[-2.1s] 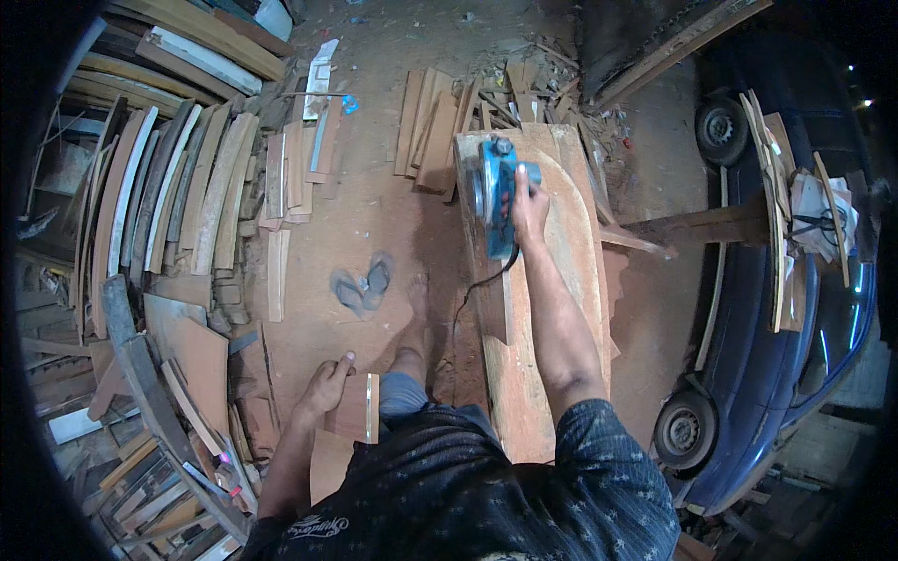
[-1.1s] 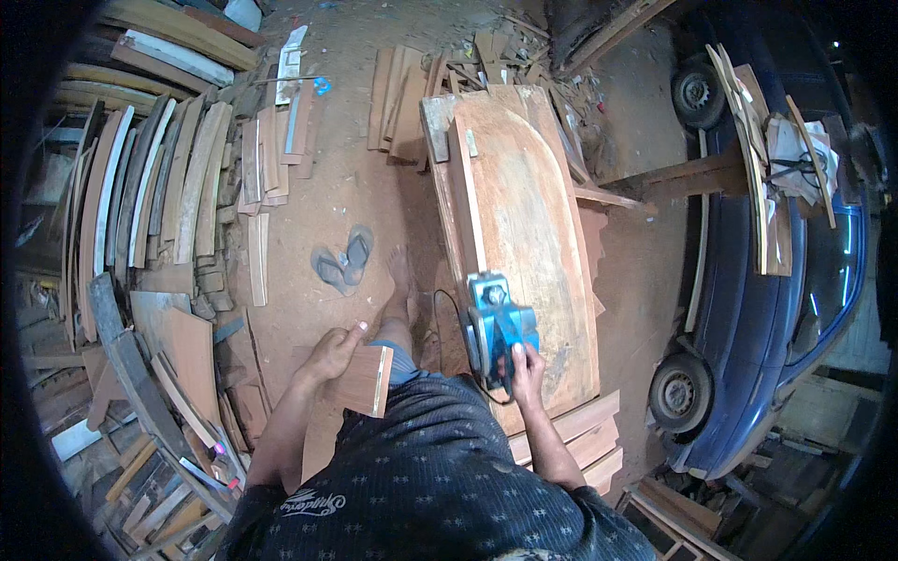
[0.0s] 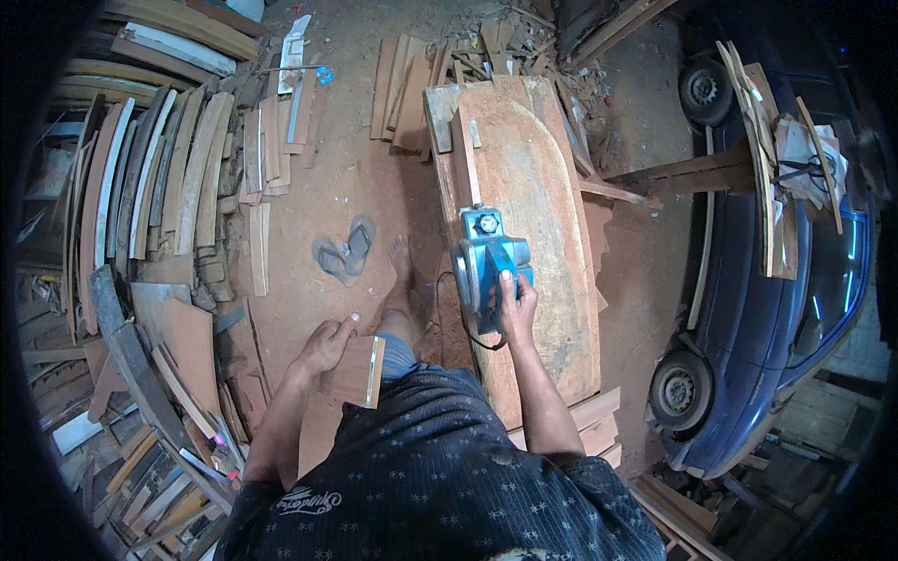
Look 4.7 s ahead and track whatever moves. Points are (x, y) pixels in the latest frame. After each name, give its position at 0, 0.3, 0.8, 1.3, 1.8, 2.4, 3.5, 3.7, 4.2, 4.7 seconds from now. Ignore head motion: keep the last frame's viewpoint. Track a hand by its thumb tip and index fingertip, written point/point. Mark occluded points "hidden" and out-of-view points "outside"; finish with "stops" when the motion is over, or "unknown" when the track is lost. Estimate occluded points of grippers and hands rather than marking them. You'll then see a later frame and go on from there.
blue electric hand planer: (491, 269) (486, 244) (472, 170) (463, 121) (460, 105) (549, 275) (556, 294) stops
reddish wooden board: (352, 370) (353, 365) (350, 354) (346, 339) (346, 331) (368, 298) (479, 182) stops
left hand: (354, 315)/(345, 344) (354, 310)/(345, 339) (349, 299)/(342, 333) (343, 286)/(338, 317) (344, 278)/(337, 310) (431, 284)/(394, 298) (511, 238)/(474, 204) (508, 232)/(478, 211) unknown
right hand: (505, 272)/(498, 285) (506, 238)/(493, 258) (494, 151)/(483, 177) (482, 95)/(473, 122) (478, 76)/(468, 100) (573, 261)/(561, 276) (491, 278)/(505, 277) (492, 274)/(505, 273) (494, 266)/(506, 263) (482, 294)/(495, 281)

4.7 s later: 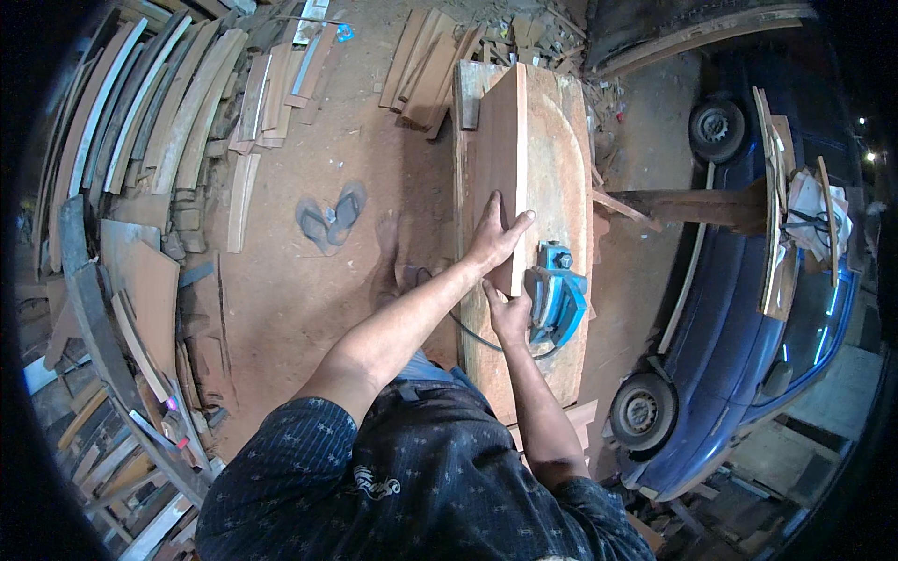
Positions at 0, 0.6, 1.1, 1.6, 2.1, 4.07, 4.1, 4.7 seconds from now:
reddish wooden board: (508, 163) (504, 163) (500, 164) (534, 180) stops
reddish wooden board: (480, 171) (480, 171) (480, 171) (480, 171) hidden (519, 143) (511, 152) (480, 179)
left hand: (531, 214)/(492, 194) (528, 212)/(491, 195) (520, 211)/(488, 194) (461, 223)/(455, 215) (449, 232)/(427, 218) (533, 193)/(523, 176) (523, 210)/(513, 193) (479, 278)/(472, 256)
right hand: (486, 284)/(501, 272) (489, 282)/(497, 274) (486, 284)/(497, 271) (483, 316)/(504, 294) (494, 369)/(506, 355) (563, 345)/(575, 341) (567, 341)/(582, 338) (555, 313)/(559, 303)

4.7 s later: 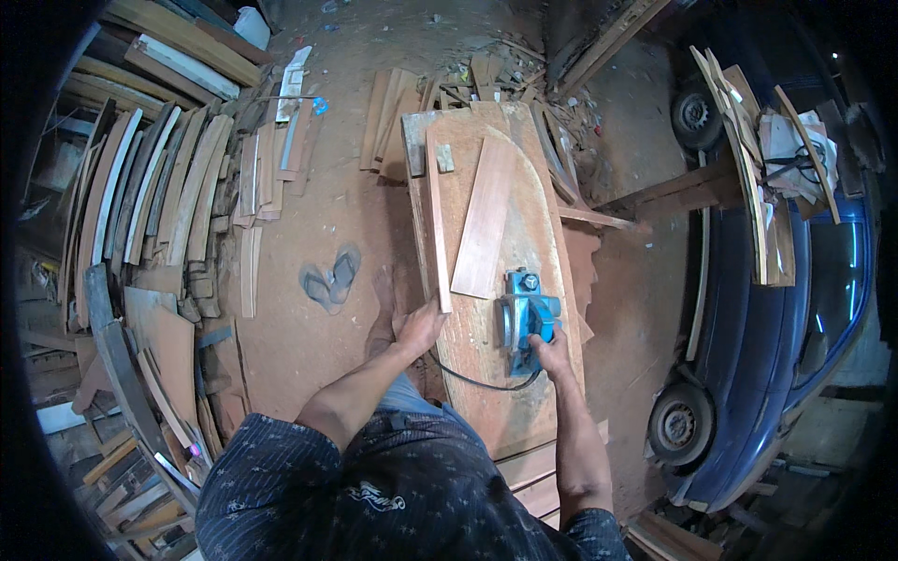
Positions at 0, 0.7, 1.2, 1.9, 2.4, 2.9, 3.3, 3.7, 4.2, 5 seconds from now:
blue electric hand planer: (528, 321) (504, 351) (468, 307) (434, 138) (470, 312) (460, 281) (437, 173) (434, 144) (469, 340) (446, 217)
reddish wooden board: (436, 220) (445, 222) (446, 204) (457, 247) (445, 207) (442, 203) (458, 272) (454, 251) (442, 212) (439, 163)
right hand: (533, 336)/(536, 326) (534, 367)/(521, 377) (488, 322)/(482, 335) (453, 106)/(446, 136) (491, 330)/(485, 334) (478, 291)/(472, 305) (457, 149)/(449, 176) (448, 107)/(441, 136) (484, 362)/(479, 364) (461, 206)/(456, 229)

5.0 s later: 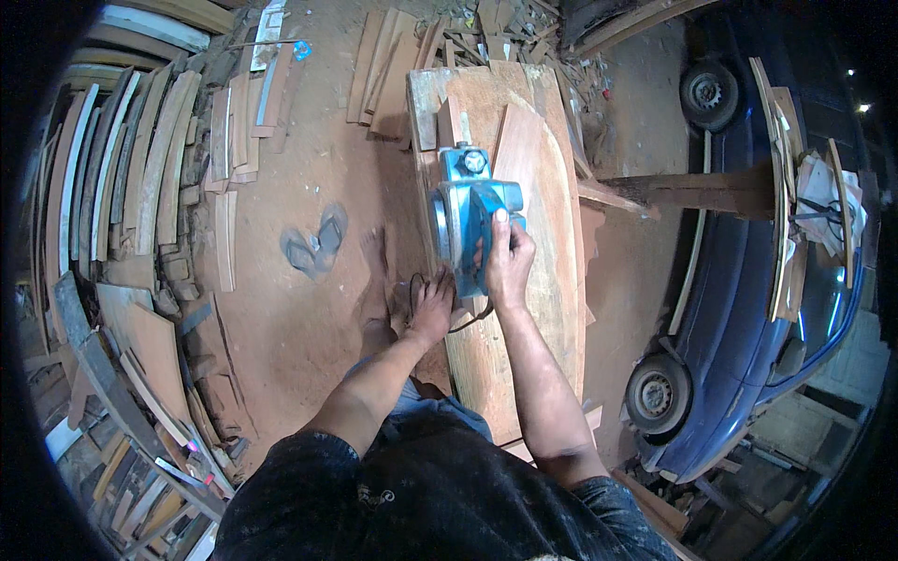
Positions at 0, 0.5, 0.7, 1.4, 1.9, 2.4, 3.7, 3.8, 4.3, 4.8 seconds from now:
blue electric hand planer: (474, 217) (461, 136) (457, 120) (467, 129) (551, 338) stops
reddish wooden board: (519, 154) (519, 154) (519, 154) (519, 154) (519, 154) (519, 154) (518, 196) (520, 191) (517, 262) (454, 201)
reddish wooden board: (453, 133) (469, 241) (466, 234) (460, 231) (489, 151) (491, 153) (456, 205) (455, 206) (456, 204) (447, 198)
left hand: (462, 308)/(451, 279) (460, 310)/(456, 277) (461, 307)/(454, 275) (456, 310)/(450, 276) (515, 225)/(483, 175) (521, 206)/(491, 159) (460, 318)/(451, 276) (456, 317)/(449, 275) (456, 311)/(448, 274) (468, 261)/(456, 237)
right hand: (500, 214)/(487, 234) (490, 103)/(474, 135) (483, 85)/(470, 115) (503, 109)/(496, 119) (574, 335)/(559, 342) (564, 338)/(550, 349) (475, 264)/(517, 258) (489, 263)/(514, 261) (506, 324)/(513, 331) (476, 300)/(487, 304)

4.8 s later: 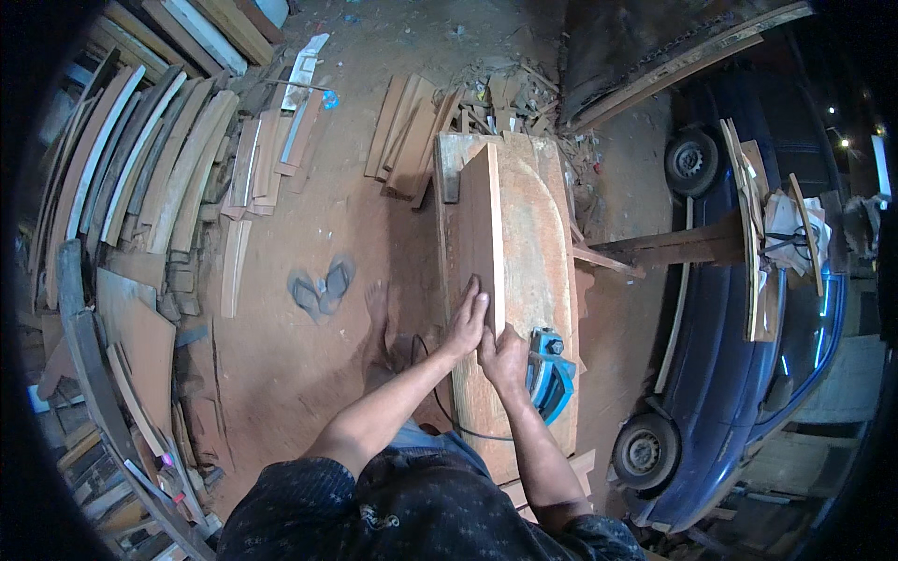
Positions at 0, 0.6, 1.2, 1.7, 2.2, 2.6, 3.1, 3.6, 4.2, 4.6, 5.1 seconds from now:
reddish wooden board: (485, 236) (484, 230) (487, 228) (495, 242) (499, 247) (498, 247) (497, 253) (497, 253) (491, 257) (496, 267) (491, 287)
left hand: (483, 297)/(471, 280) (507, 288)/(477, 271) unknown
right hand: (490, 331)/(498, 336) (492, 328)/(500, 333) (492, 322)/(500, 327) (474, 352)/(488, 344) (471, 347)/(482, 342) (472, 344)/(481, 339) (465, 375)/(479, 363) (461, 389)/(472, 376) (466, 343)/(480, 336) (472, 352)/(489, 349) (408, 359)/(417, 356)

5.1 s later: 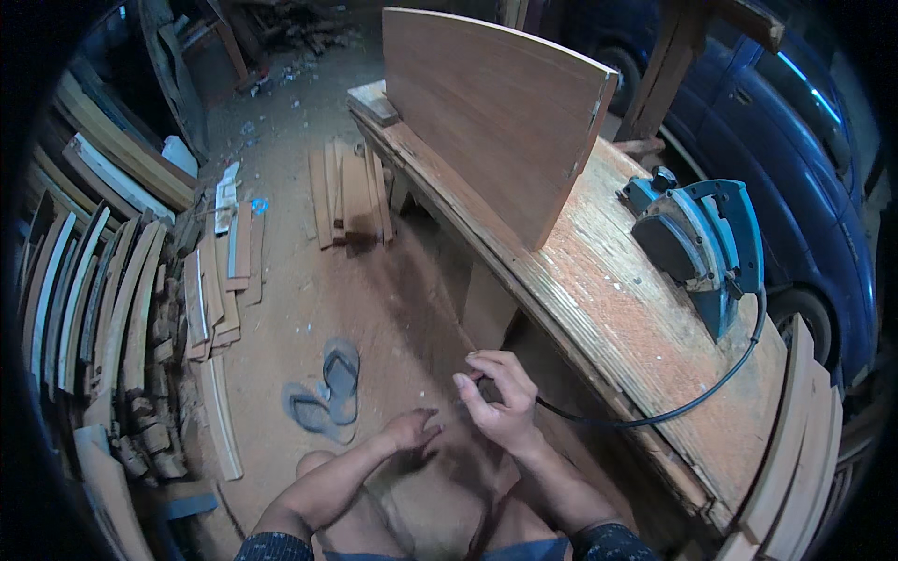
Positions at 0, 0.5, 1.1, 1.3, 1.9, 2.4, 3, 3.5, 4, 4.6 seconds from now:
reddish wooden board: (494, 91) (494, 91) (494, 97) (491, 100) (496, 86) (479, 68) stops
left hand: (443, 428)/(435, 409) (475, 433)/(473, 411) (465, 435)/(460, 418) (467, 437)/(461, 420) (465, 432)/(462, 410) (463, 431)/(461, 409) (453, 457)/(444, 463) unknown
right hand: (463, 378)/(474, 358) (560, 176)/(607, 160) (562, 147)/(580, 150) (560, 145)/(578, 148) (566, 155)/(579, 157) (539, 205)/(611, 185) (529, 242)/(594, 210) (567, 525)/(599, 480) outside (834, 162)/(817, 167)

